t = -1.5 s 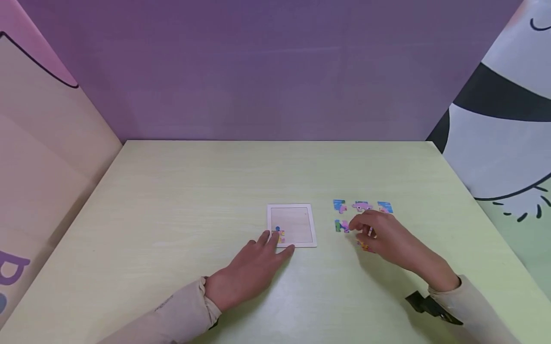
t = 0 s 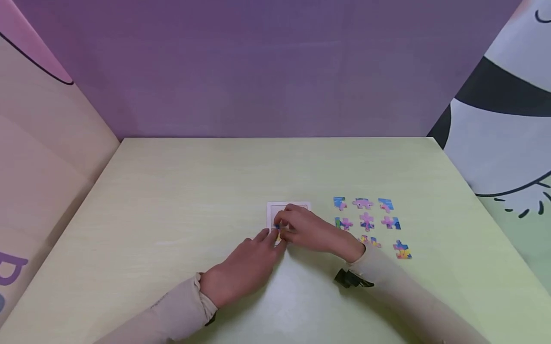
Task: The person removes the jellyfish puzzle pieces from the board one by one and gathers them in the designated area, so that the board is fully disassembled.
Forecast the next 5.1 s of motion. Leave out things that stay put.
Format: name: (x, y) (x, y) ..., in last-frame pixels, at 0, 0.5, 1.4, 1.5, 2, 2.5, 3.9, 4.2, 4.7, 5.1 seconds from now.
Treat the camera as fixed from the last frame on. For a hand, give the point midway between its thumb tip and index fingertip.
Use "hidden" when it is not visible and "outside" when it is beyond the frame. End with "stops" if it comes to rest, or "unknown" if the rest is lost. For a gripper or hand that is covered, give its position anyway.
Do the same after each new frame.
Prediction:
yellow corner puzzle piece with a blue tab: hidden (277, 233) (281, 234) (281, 234) (281, 234) (282, 234) (316, 230) (327, 230) (341, 228) (343, 236)
right hand: (290, 230) (288, 232) (292, 232) (292, 232) (291, 231) (294, 228) (328, 224) (339, 224) (354, 221) (355, 229)

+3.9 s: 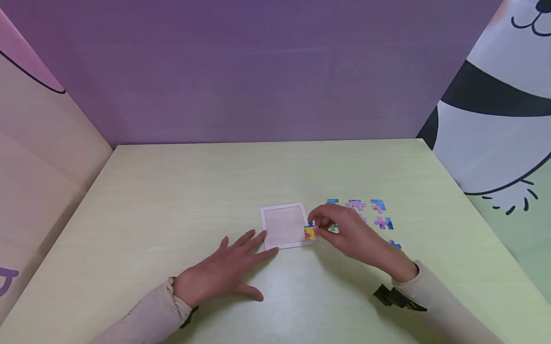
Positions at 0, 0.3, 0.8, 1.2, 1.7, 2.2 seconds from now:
yellow corner puzzle piece with a blue tab: (310, 232) (321, 232) (334, 229) (336, 237) (339, 244) (337, 245)
right hand: (321, 225) (332, 226) (347, 222) (348, 230) (348, 237) (345, 239)

